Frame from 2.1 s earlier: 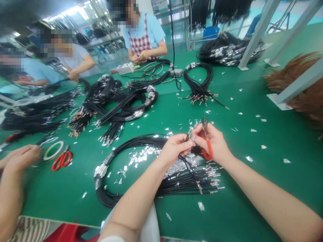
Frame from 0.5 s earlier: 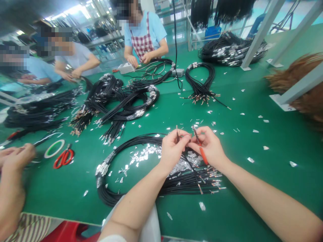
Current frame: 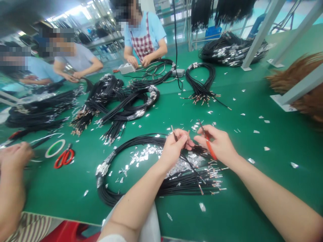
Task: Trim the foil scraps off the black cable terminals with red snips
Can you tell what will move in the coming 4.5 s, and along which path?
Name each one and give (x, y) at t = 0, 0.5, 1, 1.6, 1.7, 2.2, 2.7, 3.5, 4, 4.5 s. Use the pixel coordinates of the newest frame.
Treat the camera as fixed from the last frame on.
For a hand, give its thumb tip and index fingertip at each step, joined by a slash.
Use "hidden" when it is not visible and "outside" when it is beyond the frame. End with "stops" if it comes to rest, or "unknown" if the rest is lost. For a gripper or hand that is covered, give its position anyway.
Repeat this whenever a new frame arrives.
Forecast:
red-handled snips: (208, 142) (208, 151) (211, 146) (211, 138) (212, 136) (212, 136) (209, 141) (206, 139) (202, 150) (209, 138)
bunch of black cables: (184, 153) (179, 151) (180, 151) (190, 150) (190, 150) (188, 152) (188, 153) (185, 151) (181, 151) (184, 151)
left hand: (189, 134)/(187, 139) (184, 129)/(182, 134) (186, 132)/(185, 136) (200, 145)/(194, 142) (197, 142)/(194, 141) (196, 140)/(192, 143) (195, 140)/(191, 143) (192, 136)/(189, 138) (189, 133)/(186, 137) (191, 136)/(189, 139)
right hand: (194, 139)/(199, 137) (191, 147)/(198, 155) (196, 138)/(201, 149) (198, 133)/(203, 129) (199, 131)/(205, 126) (198, 134)/(206, 130) (195, 136)/(202, 134) (194, 135)/(201, 134) (187, 147)/(194, 144) (195, 135)/(199, 133)

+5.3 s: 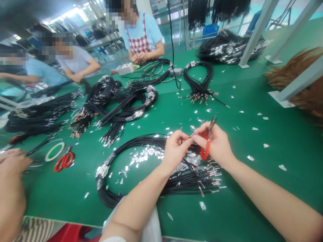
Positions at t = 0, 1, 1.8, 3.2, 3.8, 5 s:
red-handled snips: (207, 139) (199, 146) (201, 148) (202, 150) (202, 151) (201, 143)
left hand: (194, 137)/(188, 140) (189, 138)/(188, 138) (190, 136)/(188, 138) (178, 130)/(179, 137) (179, 132)/(178, 139) (201, 145)/(201, 150)
right hand: (192, 136)/(200, 133) (185, 144)/(192, 135) (187, 147)/(193, 144) (184, 150)/(190, 153) (189, 140)/(191, 153) (193, 140)/(192, 136)

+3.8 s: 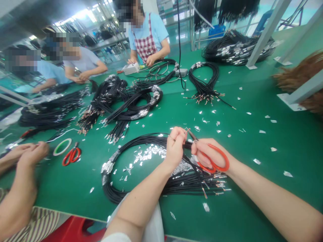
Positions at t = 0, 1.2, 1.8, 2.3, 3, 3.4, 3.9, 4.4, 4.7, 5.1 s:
red-handled snips: (207, 153) (207, 144) (214, 137) (210, 138) (211, 139) (214, 137) (212, 139) (213, 138) (207, 145) (206, 147)
bunch of black cables: (185, 151) (193, 157) (194, 156) (192, 154) (191, 152) (193, 153) (193, 154) (190, 152) (185, 152) (186, 152)
left hand: (184, 132)/(183, 140) (207, 146)/(206, 151) (201, 141)/(200, 147) (200, 139)/(196, 143) (195, 133)/(192, 141) (200, 140)/(197, 142) (200, 142)/(196, 145) (198, 137)/(195, 139) (192, 135)/(189, 136) (194, 137)/(190, 139)
right hand: (195, 141)/(196, 154) (198, 141)/(197, 137) (201, 135)/(208, 131) (198, 135)/(205, 131) (199, 136)/(204, 132) (201, 133)/(206, 129) (202, 135)/(205, 134) (202, 134)/(205, 132) (195, 143)/(201, 139) (195, 144)/(201, 141)

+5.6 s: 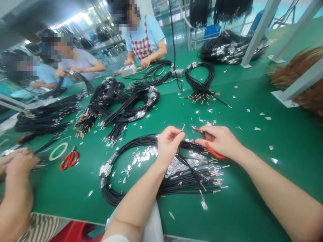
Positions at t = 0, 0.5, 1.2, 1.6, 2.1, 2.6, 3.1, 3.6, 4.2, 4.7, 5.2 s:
red-handled snips: (209, 142) (204, 141) (219, 152) (220, 153) (218, 155) (205, 144) (197, 147) (201, 146) (209, 164) (211, 164) (212, 164)
bunch of black cables: (181, 149) (189, 154) (197, 156) (199, 158) (198, 153) (187, 150) (182, 151) (183, 152) (185, 150) stops
left hand: (185, 133)/(182, 135) (196, 147)/(190, 152) (200, 154)/(197, 158) (204, 161)/(205, 165) (202, 150)/(198, 153) (192, 138)/(191, 139) (189, 134)/(189, 136) (191, 134)/(189, 137) (188, 132)/(187, 137) (189, 133)/(188, 138) (190, 135)/(189, 140)
right hand: (195, 140)/(198, 135) (198, 146)/(198, 151) (206, 150)/(208, 151) (208, 162)/(211, 154) (205, 150)/(208, 150) (189, 140)/(196, 135) (181, 147)/(190, 142) (187, 143)/(196, 139) (190, 160)/(196, 163) (191, 157)/(195, 163) (193, 155)/(196, 162)

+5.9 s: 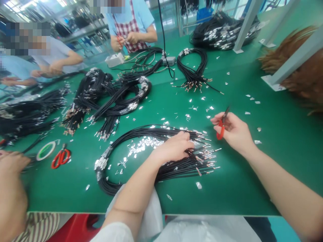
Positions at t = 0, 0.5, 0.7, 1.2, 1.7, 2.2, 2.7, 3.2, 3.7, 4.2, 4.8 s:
red-handled snips: (222, 125) (200, 132) (204, 131) (213, 125) (213, 125) (227, 116) (207, 113) (198, 119) (203, 119) (201, 123) (201, 119)
bunch of black cables: (185, 144) (158, 114) (181, 124) (186, 132) (187, 136) (182, 122) (183, 122) (180, 121) (183, 126) (180, 124) (180, 123)
left hand: (187, 155)/(191, 155) (168, 109)/(168, 107) (185, 126)/(185, 122) (191, 138)/(194, 129) (189, 141)/(189, 137) (186, 120)/(187, 124) (190, 121)/(186, 127) (189, 123)/(189, 127) (193, 125)/(186, 129) (190, 123)/(185, 129) (188, 121)/(187, 127)
right hand: (214, 126)/(215, 119) (196, 134)/(192, 128) (197, 132)/(196, 125) (205, 122)/(208, 118) (205, 123)/(207, 119) (215, 113)/(219, 107) (195, 112)/(200, 105) (186, 119)/(193, 115) (191, 117)/(198, 114) (189, 120)/(197, 120) (190, 117)/(198, 114)

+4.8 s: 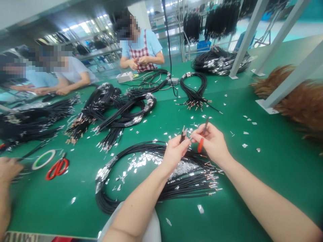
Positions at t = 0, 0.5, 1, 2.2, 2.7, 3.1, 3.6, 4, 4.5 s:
red-handled snips: (202, 138) (202, 136) (200, 139) (201, 147) (203, 144) (203, 143) (201, 142) (194, 145) (192, 147)
bunch of black cables: (182, 140) (180, 139) (182, 139) (173, 137) (181, 141) (181, 141) (182, 141) (177, 140) (174, 143)
left hand: (190, 138)/(188, 144) (191, 138)/(186, 142) (191, 138)/(188, 142) (181, 135)/(179, 141) (191, 144)/(188, 149) (192, 140)/(185, 143) (191, 142)/(189, 146) (185, 136)/(186, 136) (183, 136)/(182, 137)
right hand: (192, 135)/(199, 133) (192, 132)/(198, 130) (190, 136)/(197, 133) (187, 147)/(191, 141) (189, 139)/(195, 138) (190, 136)/(195, 135) (191, 134)/(197, 134) (181, 141)/(190, 138) (178, 145)/(190, 141)

